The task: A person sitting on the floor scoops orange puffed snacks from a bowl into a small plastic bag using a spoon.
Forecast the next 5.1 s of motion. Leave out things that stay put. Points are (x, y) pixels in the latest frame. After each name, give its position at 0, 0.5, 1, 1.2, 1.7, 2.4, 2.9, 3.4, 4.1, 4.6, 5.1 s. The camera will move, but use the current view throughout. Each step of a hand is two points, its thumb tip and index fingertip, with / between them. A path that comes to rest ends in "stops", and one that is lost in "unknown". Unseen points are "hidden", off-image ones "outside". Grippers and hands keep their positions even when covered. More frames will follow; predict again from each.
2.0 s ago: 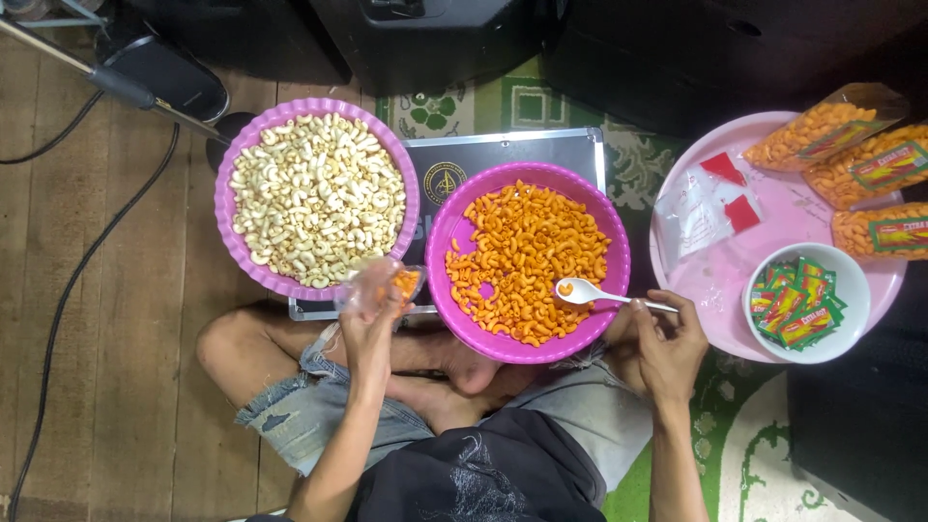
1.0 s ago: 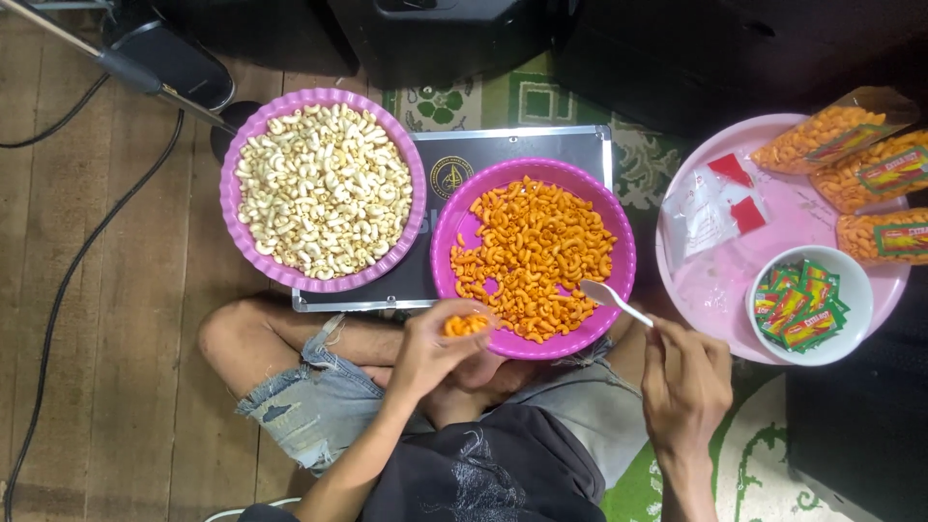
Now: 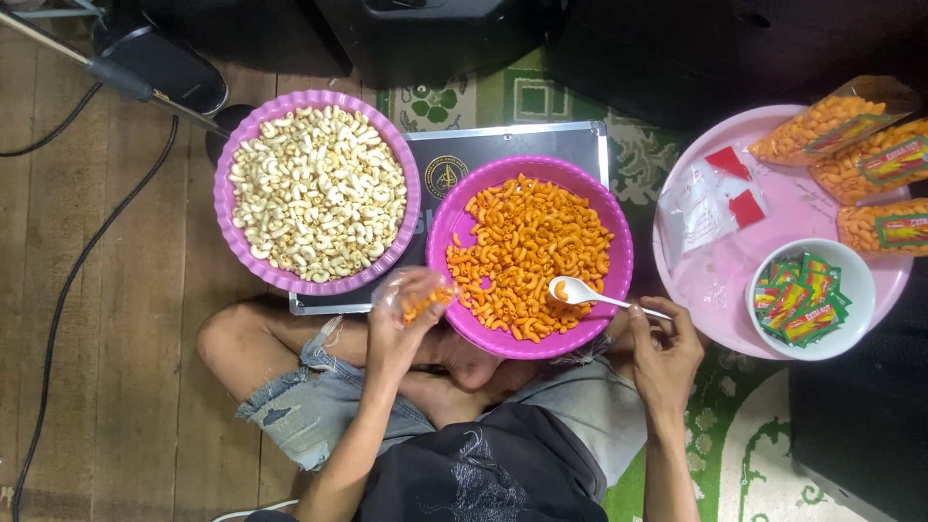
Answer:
white plastic spoon: (597, 297) (542, 335) (597, 298) (606, 297) (595, 298) (599, 299) (550, 340) (578, 298) (582, 295) (585, 298) (611, 295)
small clear plastic snack bag: (418, 300) (483, 331) (467, 326) (438, 312) (411, 297) (415, 300) (500, 337) (473, 325) (399, 295) (399, 292) (426, 305)
left hand: (455, 305)/(441, 278) (507, 349)/(491, 308) (493, 338)/(482, 314) (466, 319)/(452, 294) (430, 295)/(415, 282) (447, 298)/(430, 285) (523, 351)/(509, 319) (494, 341)/(480, 302) (425, 299)/(395, 273) (412, 292)/(394, 277) (438, 305)/(421, 282)
right hand: (632, 312)/(641, 303) (579, 359)/(588, 344) (644, 329)/(686, 317) (636, 318)/(657, 296) (618, 308)/(630, 297) (633, 313)/(648, 298) (601, 372)/(608, 353) (625, 330)/(641, 320) (604, 305)/(614, 295) (616, 307)/(613, 302) (650, 303)/(651, 298)

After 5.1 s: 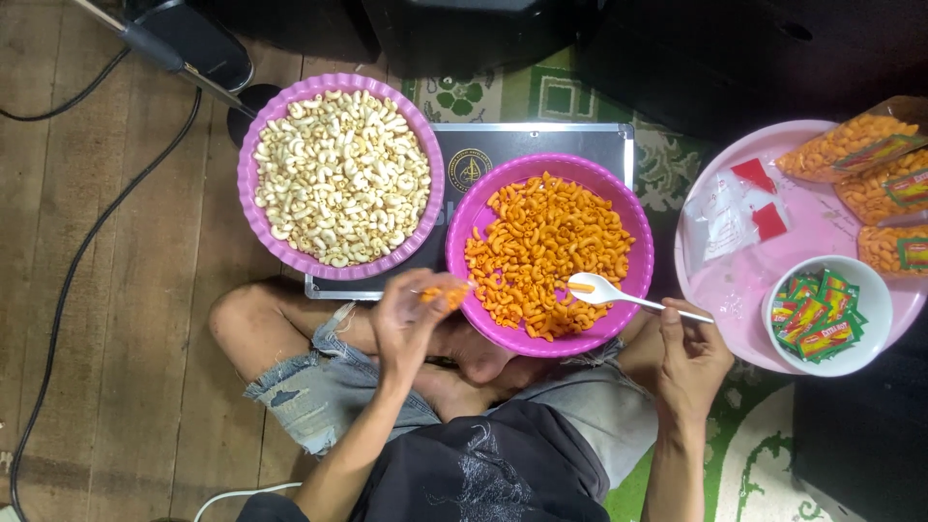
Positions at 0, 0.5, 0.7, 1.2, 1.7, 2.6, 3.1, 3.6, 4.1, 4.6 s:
white plastic spoon: (624, 297) (561, 331) (570, 328) (636, 288) (611, 289) (603, 275) stops
small clear plastic snack bag: (441, 296) (510, 331) (510, 329) (459, 284) (457, 287) (420, 286) (425, 288) (431, 279) (423, 274) (415, 258)
single orange puffed snack piece: (581, 287) (523, 340) (502, 374) stops
left hand: (453, 297)/(436, 273) (523, 343)/(521, 307) (530, 345)/(517, 308) (473, 276)/(459, 256) (470, 279)/(457, 259) (442, 288)/(434, 269) (435, 294)/(436, 281) (430, 290)/(423, 283) (436, 287)/(424, 259) (475, 348)/(459, 345)
right hand: (662, 308)/(663, 303) (603, 361)/(603, 345) (604, 363)/(612, 347) (676, 301)/(671, 298) (645, 305)/(654, 291) (455, 283)/(458, 278) (454, 298)/(458, 287) (465, 275)/(465, 271) (455, 262)/(444, 244) (500, 366)/(499, 351)

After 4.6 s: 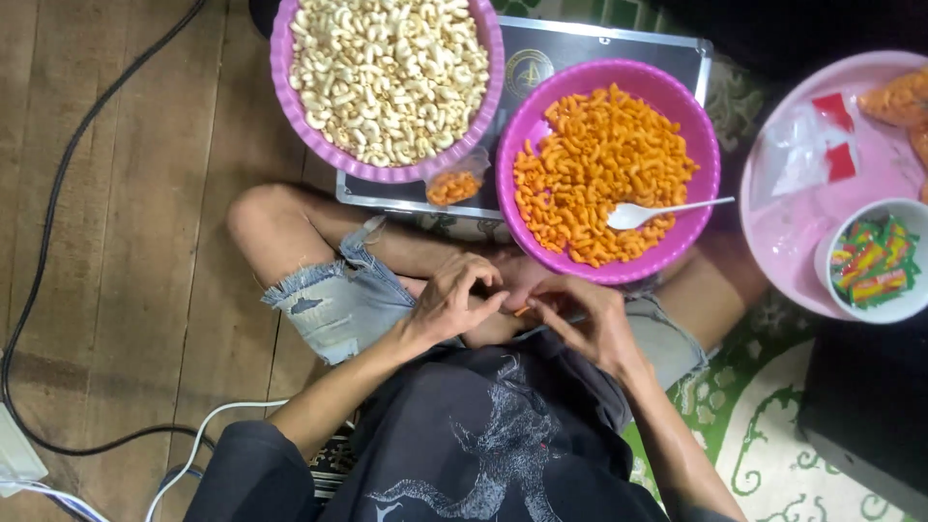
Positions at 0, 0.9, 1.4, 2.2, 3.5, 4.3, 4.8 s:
white plastic spoon: (660, 212) (660, 212) (660, 212) (660, 212) (605, 193) (680, 197) (719, 148)
magenta bowl of orange snacks: (608, 171) (608, 171) (608, 171) (612, 164) (599, 182) (622, 170) (596, 191)
single orange puffed snack piece: (522, 310) (519, 307) (560, 297) hidden hidden hidden hidden
left hand: (503, 289)/(487, 284) (500, 303)/(496, 293) (526, 282)/(521, 267) (529, 229)/(523, 207) (546, 244)/(518, 190) (545, 149)/(552, 93) (525, 107)/(531, 105)
right hand: (532, 309)/(533, 293) (504, 315)/(537, 299) (541, 309)/(581, 290) (671, 248)/(687, 219) (607, 247)/(609, 218) (675, 248)/(683, 234) (706, 191)/(706, 188)

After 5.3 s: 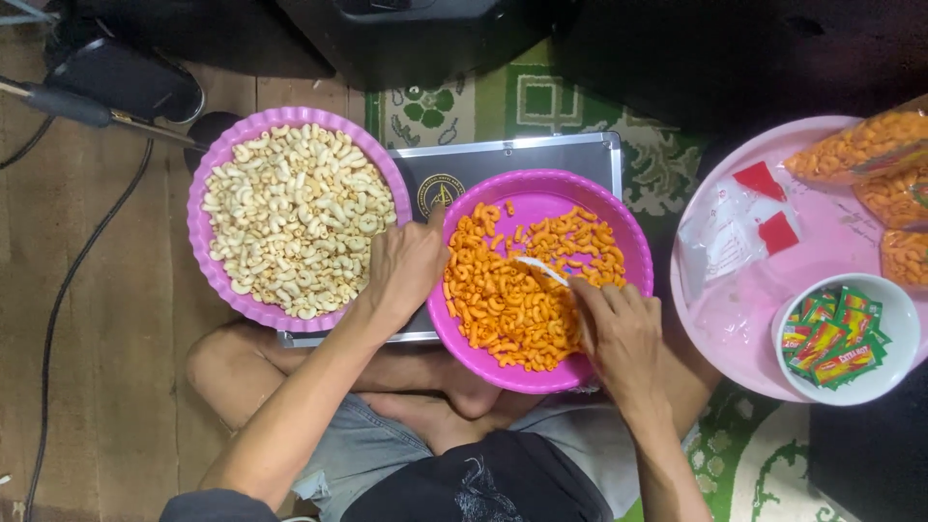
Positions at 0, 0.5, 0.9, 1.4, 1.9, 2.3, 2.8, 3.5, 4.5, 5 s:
white plastic spoon: (550, 271) (611, 348) (549, 331) (594, 346) (515, 307) (580, 329) (507, 286) (567, 361) (577, 341) (504, 296)
magenta bowl of orange snacks: (539, 281) (539, 277) (538, 279) (531, 278) (525, 264) (546, 260) (544, 256) (556, 270) stops
left hand: (433, 239)/(438, 206) (443, 337)/(422, 353) (446, 333)/(457, 343) (440, 343)/(447, 337) (466, 344)/(466, 333) (461, 337)/(456, 321) (464, 323)/(458, 305) (454, 299)/(443, 267) (450, 319)/(438, 289) (453, 300)/(456, 292)
right hand: (572, 299)/(567, 286) (631, 378)/(636, 366) (563, 345)/(565, 338) (626, 371)/(627, 353) (544, 327)/(546, 329) (620, 373)/(614, 337) (529, 303)/(539, 306) (605, 377)/(606, 360) (628, 371)/(618, 341) (521, 317)/(529, 314)

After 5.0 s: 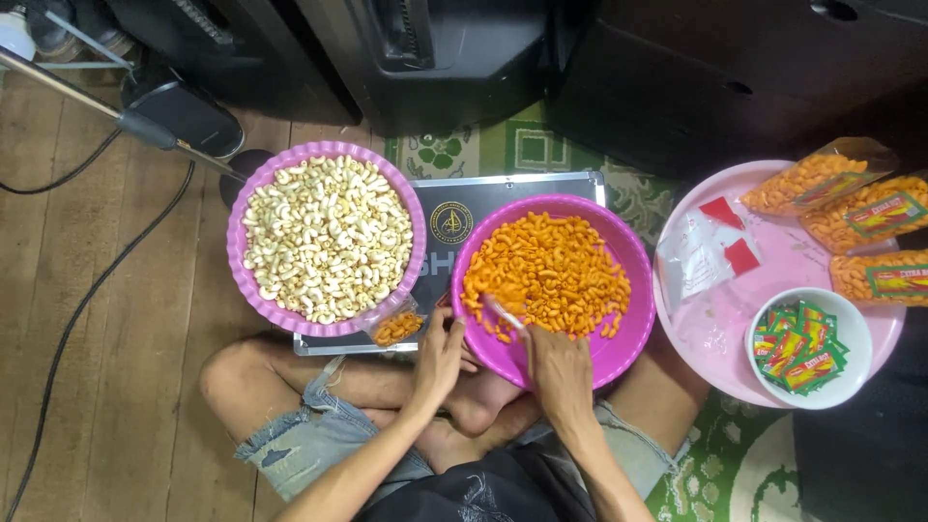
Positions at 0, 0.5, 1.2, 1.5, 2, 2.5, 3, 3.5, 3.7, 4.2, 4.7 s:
white plastic spoon: (508, 318) (569, 341) (536, 302) (584, 343) (505, 335) (563, 309) (531, 376) (535, 308) (559, 330) (495, 342) (563, 322)
left hand: (461, 322)/(463, 316) (487, 370)/(474, 355) (471, 338)/(472, 336) (484, 368)/(467, 349) (460, 305)/(456, 289) (480, 368)/(479, 362) (447, 312)/(440, 294) (463, 353)/(466, 347) (482, 373)/(487, 360) (452, 318)/(451, 308) (491, 380)/(497, 368)
right hand: (524, 337)/(530, 336) (598, 364)/(602, 347) (559, 328)/(565, 328) (611, 370)/(619, 352) (528, 353)/(534, 340) (591, 335)/(596, 329) (564, 394)/(558, 368) (562, 329)/(564, 328) (591, 356)/(592, 345) (524, 368)/(519, 340) (589, 348)/(593, 341)

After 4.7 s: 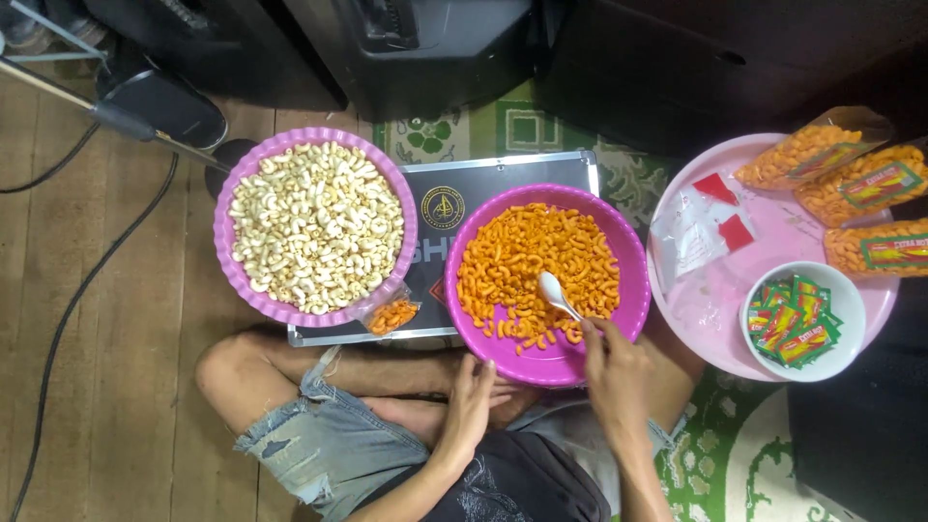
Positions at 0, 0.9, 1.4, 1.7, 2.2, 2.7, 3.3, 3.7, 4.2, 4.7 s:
white plastic spoon: (561, 302) (515, 293) (557, 345) (534, 359) (507, 294) (557, 340) (515, 322) (546, 281) (549, 359) (518, 304)
left hand: (490, 362)/(496, 350) (459, 327)/(471, 333) (460, 338)/(446, 320) (448, 281)/(448, 270) (458, 322)/(465, 324) (460, 338)/(440, 310) (451, 298)/(455, 298) (492, 360)/(489, 351) (446, 279)/(445, 262) (444, 315)/(453, 315)
right hand: (587, 327)/(591, 320) (536, 313)/(535, 314) (593, 366)/(594, 349) (563, 372)/(562, 358) (529, 317)/(534, 322) (587, 362)/(592, 348) (518, 327)/(522, 326) (576, 305)/(576, 300) (581, 370)/(584, 358) (541, 326)/(540, 331)

